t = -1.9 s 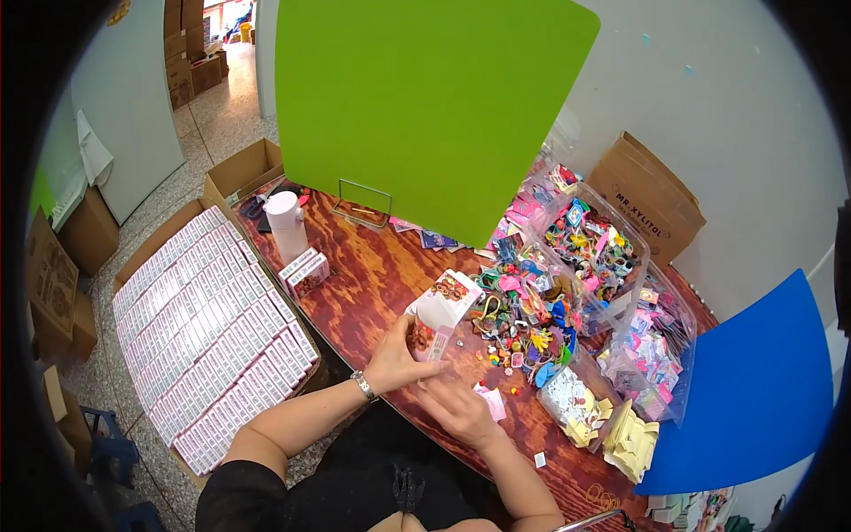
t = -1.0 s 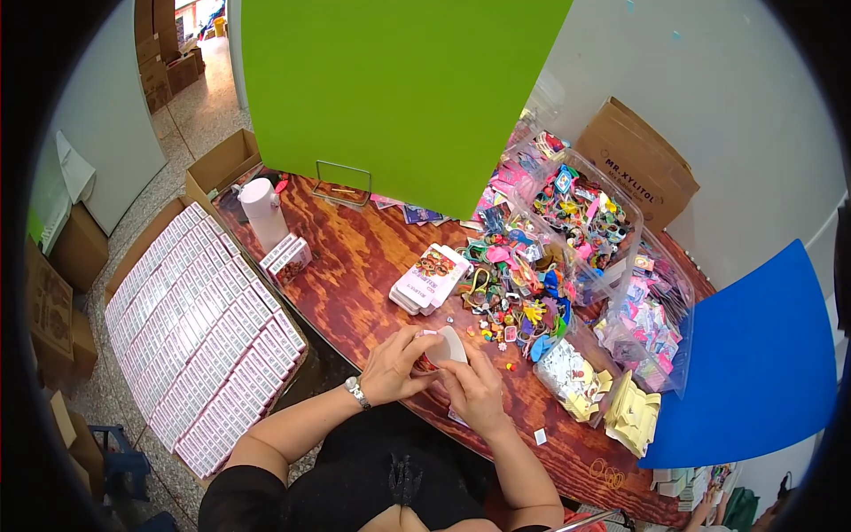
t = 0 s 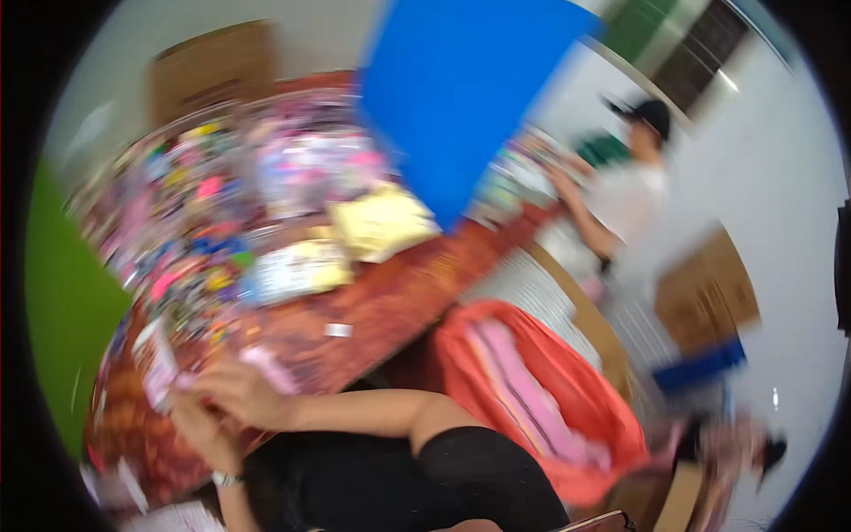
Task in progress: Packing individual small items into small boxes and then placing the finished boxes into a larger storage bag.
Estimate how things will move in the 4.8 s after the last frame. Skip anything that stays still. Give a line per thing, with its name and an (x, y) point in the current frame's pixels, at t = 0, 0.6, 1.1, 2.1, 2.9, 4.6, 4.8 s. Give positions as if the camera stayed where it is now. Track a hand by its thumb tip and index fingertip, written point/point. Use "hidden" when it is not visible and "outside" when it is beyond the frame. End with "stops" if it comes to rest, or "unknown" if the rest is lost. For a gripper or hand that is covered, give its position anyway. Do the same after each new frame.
small pink printed box: (183, 386) (328, 285) (299, 261) (247, 302) (302, 289) (356, 287) (357, 293)
left hand: (221, 397)/(188, 377) (322, 310)/(319, 272) (309, 307)/(282, 255) (241, 344)/(230, 297) (293, 308)/(299, 251) (343, 301)/(363, 253) (342, 304)/(364, 257)
right hand: (218, 394)/(198, 376) (343, 357)/(349, 317) (324, 317)/(327, 278) (264, 337)/(253, 304) (481, 385)/(478, 359) (518, 471)/(546, 456) (520, 471)/(546, 456)

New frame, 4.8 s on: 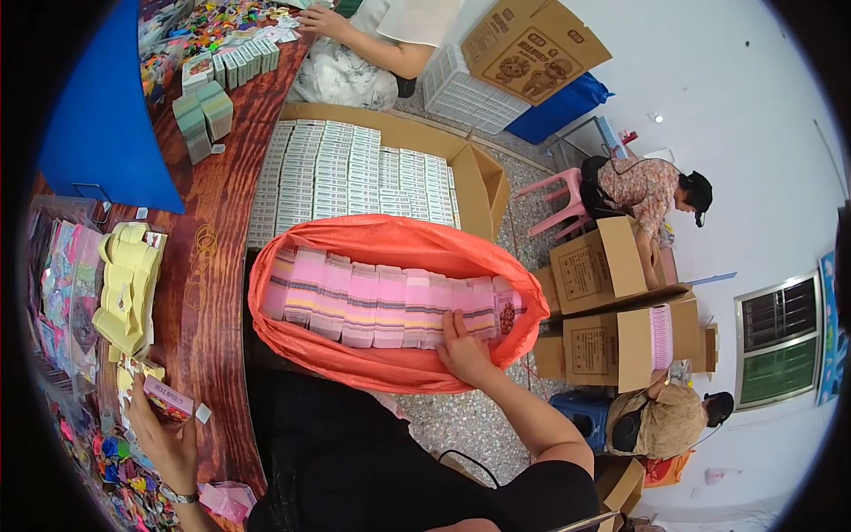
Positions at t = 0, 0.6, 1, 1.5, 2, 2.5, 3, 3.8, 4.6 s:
small pink printed box: (169, 400) (179, 404) (182, 410) (189, 409) (185, 418) (188, 478) outside outside outside
left hand: (175, 415)/(135, 380) (182, 417)/(143, 380) (183, 423)/(147, 387) (196, 425)/(153, 387) (192, 435)/(147, 404) (213, 484)/(154, 481) outside outside (261, 531)/outside
right hand: (438, 348)/(449, 313) (516, 329)/(511, 317) (511, 313)/(523, 286) (519, 301)/(518, 267) (512, 302)/(509, 265) (469, 285)/(459, 267) outside outside (200, 497)/(181, 491)

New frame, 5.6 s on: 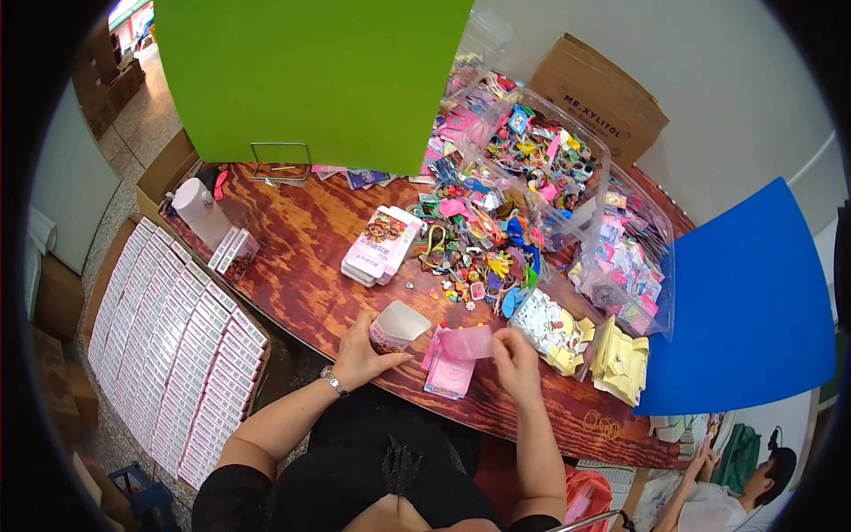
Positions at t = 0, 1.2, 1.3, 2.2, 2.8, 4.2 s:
small pink printed box: (396, 330) (408, 341) (404, 339) (399, 339) (410, 326) (411, 319)
flat blue plastic toy: (512, 302) (512, 302) (508, 301) (478, 297) (440, 290) (414, 326)
left hand: (410, 358)/(383, 321) (411, 366)/(395, 319) (407, 365)/(392, 318) (401, 365)/(385, 316) (414, 353)/(394, 309) (416, 349)/(390, 301)
right hand: (494, 341)/(496, 340) (517, 291)/(518, 289) (512, 289)/(512, 289) (479, 291)/(481, 280) (455, 278)/(457, 270) (407, 367)/(400, 353)

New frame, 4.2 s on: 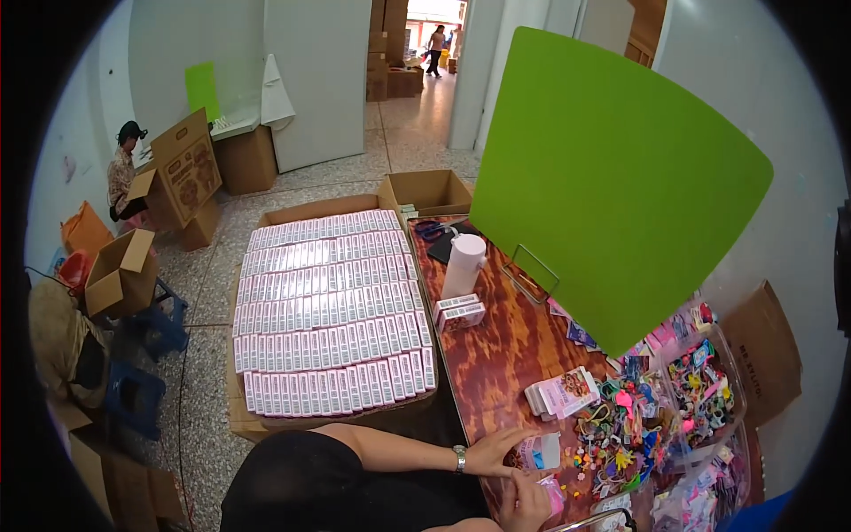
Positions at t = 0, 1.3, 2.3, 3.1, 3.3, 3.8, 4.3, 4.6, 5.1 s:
small pink printed box: (539, 454) (563, 404) (562, 436) (528, 469) (532, 475) (535, 478) (535, 480) (536, 480) (557, 489)
flat blue plastic toy: (539, 459) (564, 406) hidden (520, 472) (523, 478) (525, 480) (526, 483) (527, 483) (550, 492)
left hand: (522, 475)/(536, 431) (549, 428)/(569, 383) (542, 455)/(573, 426) (516, 490)/(539, 450) (517, 493)/(544, 455) (518, 496)/(546, 459) (518, 499)/(546, 462) (520, 500)/(547, 462) (540, 505)/(567, 467)
right hand: (511, 481)/(519, 469) (519, 492)/(526, 471) (548, 511)/(556, 504) (615, 524)/(621, 525) (612, 525)/(618, 529) (621, 519)/(629, 514) (615, 518)/(622, 515) (627, 514)/(629, 513) (631, 511)/(631, 511)

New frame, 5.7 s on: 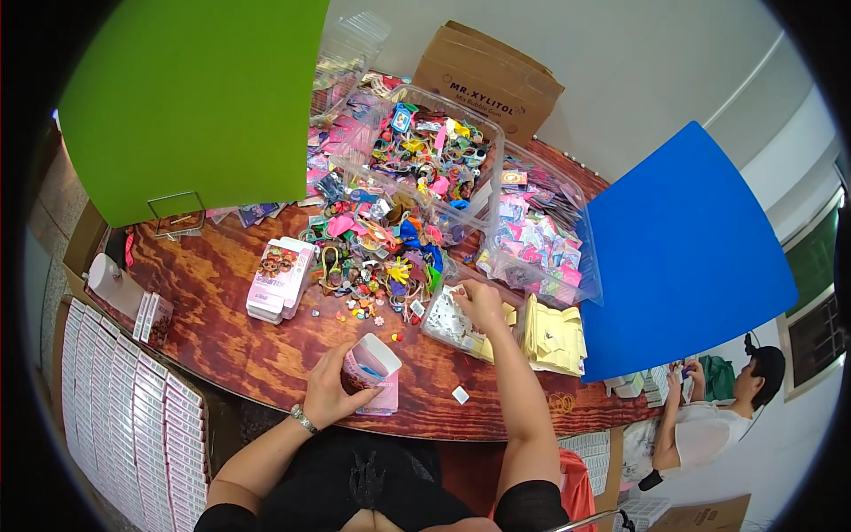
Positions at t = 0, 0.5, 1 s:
left hand: (376, 389)/(352, 343) (378, 381)/(355, 334) (378, 371)/(355, 326)
right hand: (451, 297)/(458, 289) (455, 292)/(459, 289) (380, 359)/(370, 336)

